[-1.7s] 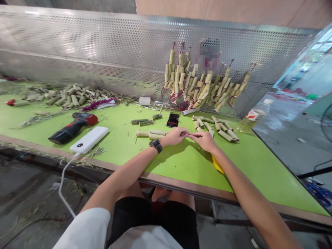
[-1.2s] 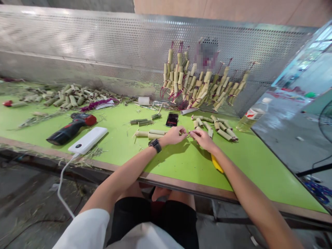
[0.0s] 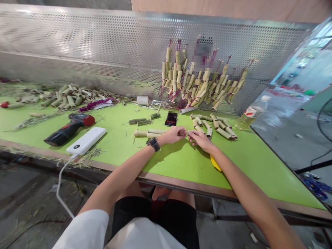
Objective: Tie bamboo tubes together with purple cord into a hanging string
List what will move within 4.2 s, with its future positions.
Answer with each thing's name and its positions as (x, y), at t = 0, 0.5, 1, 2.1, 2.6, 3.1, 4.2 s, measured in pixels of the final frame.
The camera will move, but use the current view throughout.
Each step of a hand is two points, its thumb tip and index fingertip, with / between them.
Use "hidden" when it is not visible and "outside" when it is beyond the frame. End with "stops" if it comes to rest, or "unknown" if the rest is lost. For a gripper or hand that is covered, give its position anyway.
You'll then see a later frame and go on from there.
right hand: (186, 132)/(188, 137) (186, 133)/(186, 135) (187, 133)/(185, 134) (184, 136)/(184, 137) (184, 136)/(186, 135) (183, 138)/(187, 137) (185, 135)/(186, 134)

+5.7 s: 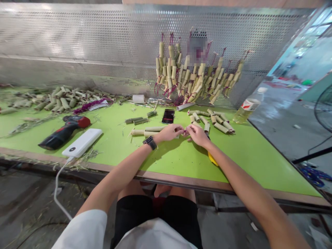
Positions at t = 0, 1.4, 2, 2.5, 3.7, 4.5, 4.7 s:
left hand: (184, 131)/(183, 134) (188, 134)/(185, 134) (189, 135)/(185, 128) (188, 133)/(188, 129) (184, 134)/(181, 130) (186, 132)/(184, 126) (185, 131)/(183, 126)
right hand: (184, 127)/(186, 132) (186, 125)/(188, 131) (186, 125)/(188, 131) (186, 126)/(187, 131) (188, 125)/(189, 130) (187, 125)/(189, 131) (188, 126)/(185, 125)

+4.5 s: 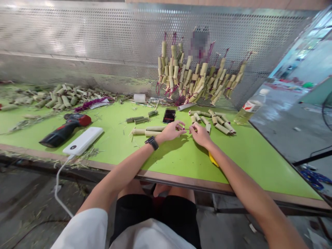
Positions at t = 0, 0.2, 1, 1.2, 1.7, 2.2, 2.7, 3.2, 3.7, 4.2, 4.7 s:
left hand: (187, 132)/(185, 127) (186, 131)/(184, 126) (182, 132)/(185, 127) (182, 131)/(185, 130) (181, 130)/(183, 129) (187, 132)/(186, 134) (184, 132)/(187, 134) (184, 134)/(185, 136) (185, 131)/(185, 135) (184, 134)/(185, 137) (181, 132)/(182, 133)
right hand: (188, 125)/(190, 131) (189, 126)/(186, 125) (184, 131)/(182, 132) (184, 131)/(182, 131) (183, 130)/(184, 134) (184, 129)/(184, 132) (183, 130)/(183, 132) (185, 130)/(186, 132) (184, 131)/(185, 132) (185, 131)/(185, 134) (183, 133)/(186, 133)

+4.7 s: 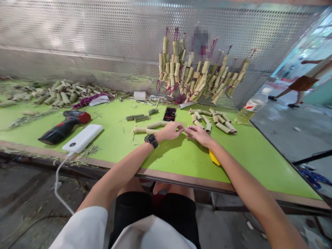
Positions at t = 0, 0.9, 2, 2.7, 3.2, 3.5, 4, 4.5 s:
left hand: (181, 130)/(183, 132) (183, 131)/(184, 133) (184, 129)/(184, 131) (185, 131)/(185, 133) (185, 134)/(183, 136) (185, 134)/(182, 139) (186, 132)/(182, 136) (185, 130)/(182, 135)

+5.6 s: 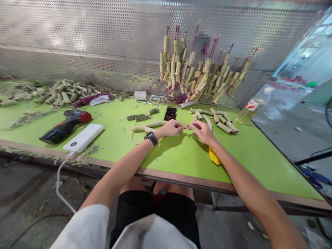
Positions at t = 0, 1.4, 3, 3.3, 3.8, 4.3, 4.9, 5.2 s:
bamboo tubes strung on purple cord: (157, 129) (161, 132) (196, 101) (203, 101) (201, 103) (197, 100) (197, 103) (195, 105)
left hand: (184, 129)/(183, 133) (144, 125)/(145, 122) (199, 84)/(194, 75) (205, 116)/(202, 114) (201, 113)/(198, 112) (197, 113)/(191, 119) (200, 104)/(202, 99) (205, 95)/(204, 95)
right hand: (188, 125)/(189, 127) (182, 138)/(179, 133) (210, 58)/(198, 69) (226, 55)/(212, 68) (217, 61)/(205, 72) (215, 57)/(199, 65) (211, 57)/(195, 67) (202, 67)/(196, 67)

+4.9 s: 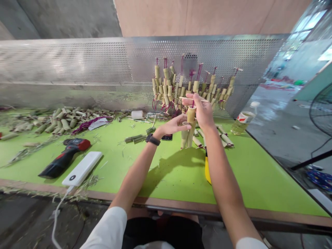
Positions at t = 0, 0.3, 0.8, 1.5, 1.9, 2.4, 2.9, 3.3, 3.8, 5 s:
bamboo tubes strung on purple cord: (189, 126) (188, 128) (183, 129) (187, 127) (179, 127) (181, 130) (179, 130) (178, 132) (180, 133) (174, 133)
left hand: (192, 127)/(194, 120) (195, 120)/(195, 116) (191, 122)/(193, 121) (191, 111)/(189, 110) (185, 108)/(184, 109) (181, 110)/(183, 111) (181, 112)/(183, 111) (182, 113)/(183, 112) (183, 112)/(185, 110) (179, 108)/(181, 110)
right hand: (195, 91)/(184, 95) (188, 99)/(184, 96) (190, 102)/(189, 106) (189, 98)/(182, 100) (186, 101)/(178, 98) (184, 101)/(177, 97) (182, 103)/(175, 101) (180, 105)/(174, 104) (182, 104)/(179, 91) (183, 104)/(181, 96)

